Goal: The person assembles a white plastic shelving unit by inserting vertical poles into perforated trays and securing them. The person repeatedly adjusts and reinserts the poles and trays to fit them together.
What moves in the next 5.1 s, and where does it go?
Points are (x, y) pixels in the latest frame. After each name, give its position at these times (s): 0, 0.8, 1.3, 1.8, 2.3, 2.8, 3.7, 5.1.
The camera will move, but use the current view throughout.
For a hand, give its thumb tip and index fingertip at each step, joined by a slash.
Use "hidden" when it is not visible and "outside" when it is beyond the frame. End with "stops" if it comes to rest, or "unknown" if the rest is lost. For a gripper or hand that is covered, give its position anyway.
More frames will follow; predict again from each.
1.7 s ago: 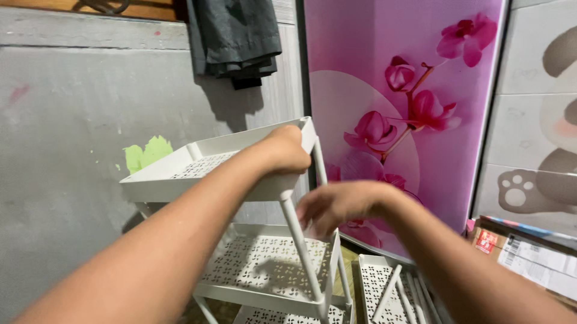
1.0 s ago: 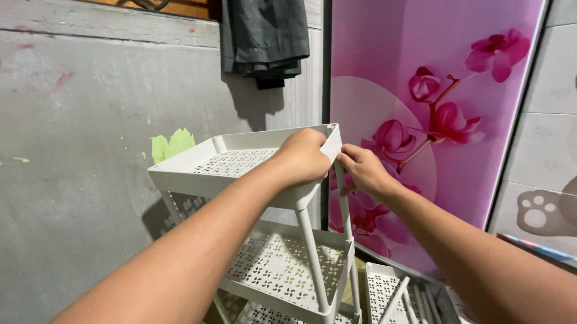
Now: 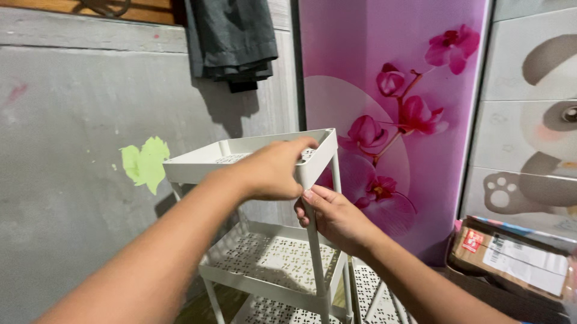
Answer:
white perforated plastic tray: (248, 160) (237, 157) (236, 159) (250, 156) (274, 161) (273, 156) (257, 150) (266, 152)
white plastic shelving unit with poles: (275, 259) (269, 262) (269, 263) (277, 261) (282, 266) (279, 257) (265, 251) (270, 246)
left hand: (304, 190)/(314, 149) (292, 190)/(304, 137) (288, 191)/(302, 138) (299, 186)/(312, 144) (326, 193)/(317, 198) (336, 182)/(349, 189) (340, 182)/(344, 181) (338, 177)/(332, 175)
right hand: (304, 190)/(297, 200) (297, 183)/(285, 195) (295, 182)/(284, 195) (293, 206)/(299, 215) (308, 210)/(311, 221) (361, 171)/(363, 172) (340, 170)/(328, 153) (337, 172)/(326, 153)

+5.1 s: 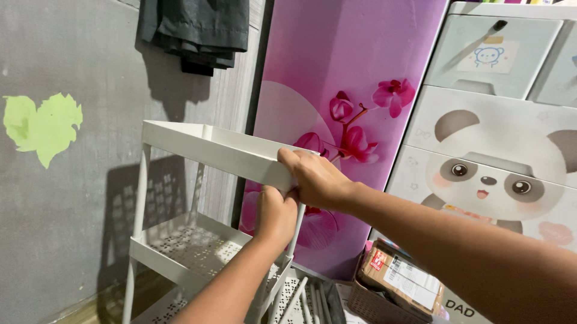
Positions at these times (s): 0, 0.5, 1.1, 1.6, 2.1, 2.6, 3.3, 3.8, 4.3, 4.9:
white perforated plastic tray: (227, 151) (221, 150) (220, 153) (219, 158) (227, 156) (220, 141) (217, 145) (223, 143) (217, 150) (239, 152)
white plastic shelving unit with poles: (209, 252) (208, 252) (209, 258) (211, 264) (221, 264) (216, 251) (215, 253) (212, 245) (203, 250) (229, 254)
left hand: (292, 191)/(286, 188) (289, 196)/(283, 184) (284, 208)/(281, 209) (261, 168)/(272, 195) (269, 166)/(278, 191) (267, 163)/(273, 175) (218, 183)/(224, 183) (152, 179)/(150, 169) (146, 180)/(146, 190) (217, 187)/(209, 199)
right hand: (293, 185)/(288, 165) (291, 181)/(282, 158) (320, 181)/(323, 166) (301, 172)/(290, 170) (310, 165)/(297, 174) (280, 230)/(271, 218) (267, 211)/(270, 213) (285, 207)/(285, 206) (280, 200)/(290, 184) (266, 187)/(263, 141)

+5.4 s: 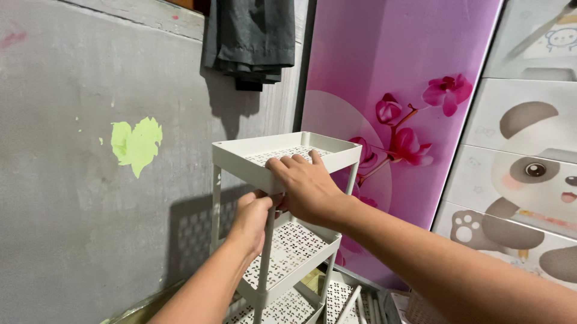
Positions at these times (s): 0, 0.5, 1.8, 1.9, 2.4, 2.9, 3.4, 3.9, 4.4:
white perforated plastic tray: (284, 157) (288, 159) (297, 136) (298, 136) (285, 139) (269, 150) (284, 156) (281, 153) (255, 147)
white plastic shelving unit with poles: (279, 252) (278, 252) (265, 244) (266, 243) (250, 242) (264, 249) (282, 249) stops
left hand: (275, 199)/(283, 192) (286, 196)/(287, 196) (305, 149)/(299, 157) (305, 149)/(298, 157) (299, 160)/(296, 157) (305, 183)/(311, 188) (331, 196)/(320, 200) (316, 186)/(316, 152) (295, 176)/(288, 139)
right hand: (283, 203)/(271, 168) (292, 192)/(296, 169) (305, 159)/(301, 144) (306, 159)/(301, 144) (300, 165)/(298, 146) (312, 178)/(311, 150) (332, 197)/(319, 191) (316, 185)/(304, 192) (296, 174)/(287, 186)

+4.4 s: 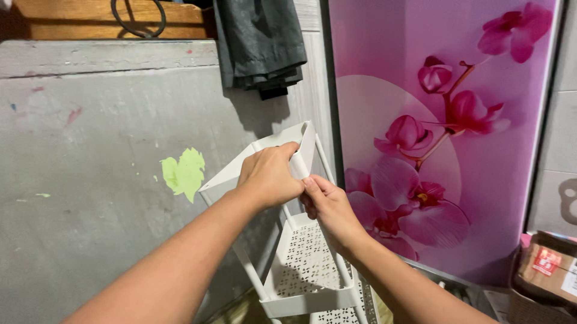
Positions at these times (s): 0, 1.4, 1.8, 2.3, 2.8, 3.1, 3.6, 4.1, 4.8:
white perforated plastic tray: (260, 162) (307, 157) (286, 156) (291, 161) (279, 156) (260, 159) (276, 159) (246, 169) (257, 169)
white plastic shelving unit with poles: (305, 261) (326, 255) (304, 254) (303, 260) (295, 259) (290, 266) (301, 268) (294, 268) (294, 269)
left hand: (304, 182)/(293, 145) (284, 201)/(288, 184) (317, 190)/(322, 179) (306, 202)/(320, 173) (301, 192)/(310, 156) (307, 183)/(306, 153) (339, 176)/(325, 173) (343, 171)/(327, 172) (351, 198)/(339, 173)
right hand: (307, 179)/(300, 193) (369, 190)/(368, 185) (365, 202)/(369, 196) (321, 207)/(310, 213) (306, 192)/(297, 206) (309, 180)/(298, 193) (310, 195)/(327, 208) (318, 189)/(330, 206) (328, 207)/(344, 217)

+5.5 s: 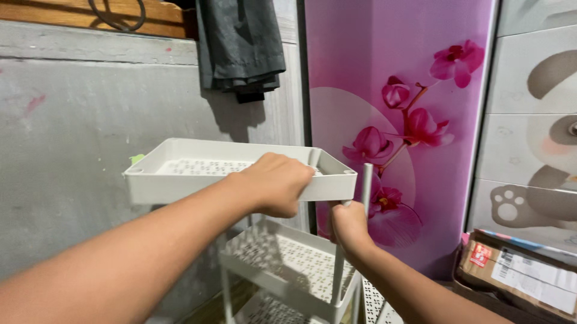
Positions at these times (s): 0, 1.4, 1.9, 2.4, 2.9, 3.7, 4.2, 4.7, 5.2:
white perforated plastic tray: (236, 173) (243, 176) (234, 183) (235, 189) (234, 190) (233, 186) (222, 179) (197, 193) (227, 178)
white plastic shelving unit with poles: (290, 265) (298, 261) (302, 263) (306, 266) (309, 270) (302, 267) (284, 259) stops
left hand: (285, 197)/(297, 189) (280, 198)/(289, 178) (315, 219)/(318, 171) (314, 211)/(322, 173) (320, 212)/(319, 174) (326, 209)/(317, 204) (324, 203)/(324, 202) (328, 204)/(330, 211) (322, 205)/(322, 211)
right hand: (337, 209)/(330, 215) (323, 205)/(318, 208) (330, 200)/(320, 210) (329, 203)/(319, 211) (328, 203)/(313, 214) (304, 173)/(300, 192) (316, 172)/(311, 181) (315, 176)/(313, 184) (319, 173)/(314, 182)

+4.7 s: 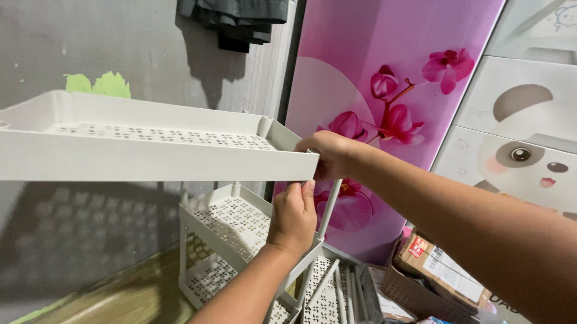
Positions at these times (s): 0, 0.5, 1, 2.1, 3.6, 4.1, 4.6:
white perforated plastic tray: (158, 142) (197, 132) (156, 143) (177, 104) (171, 119) (256, 124) (258, 128)
white plastic shelving unit with poles: (245, 229) (248, 231) (252, 229) (264, 227) (242, 241) (250, 241) (248, 244)
left hand: (311, 181)/(310, 189) (303, 180)/(301, 187) (305, 185)/(306, 192) (296, 185)/(294, 192) (257, 174)/(255, 179) (260, 167)/(259, 175) (253, 165)/(254, 173)
right hand: (298, 150)/(294, 158) (302, 147)/(294, 155) (294, 151)/(293, 158) (304, 144)/(298, 149) (258, 176)/(249, 143) (267, 174)/(268, 143) (253, 175)/(254, 142)

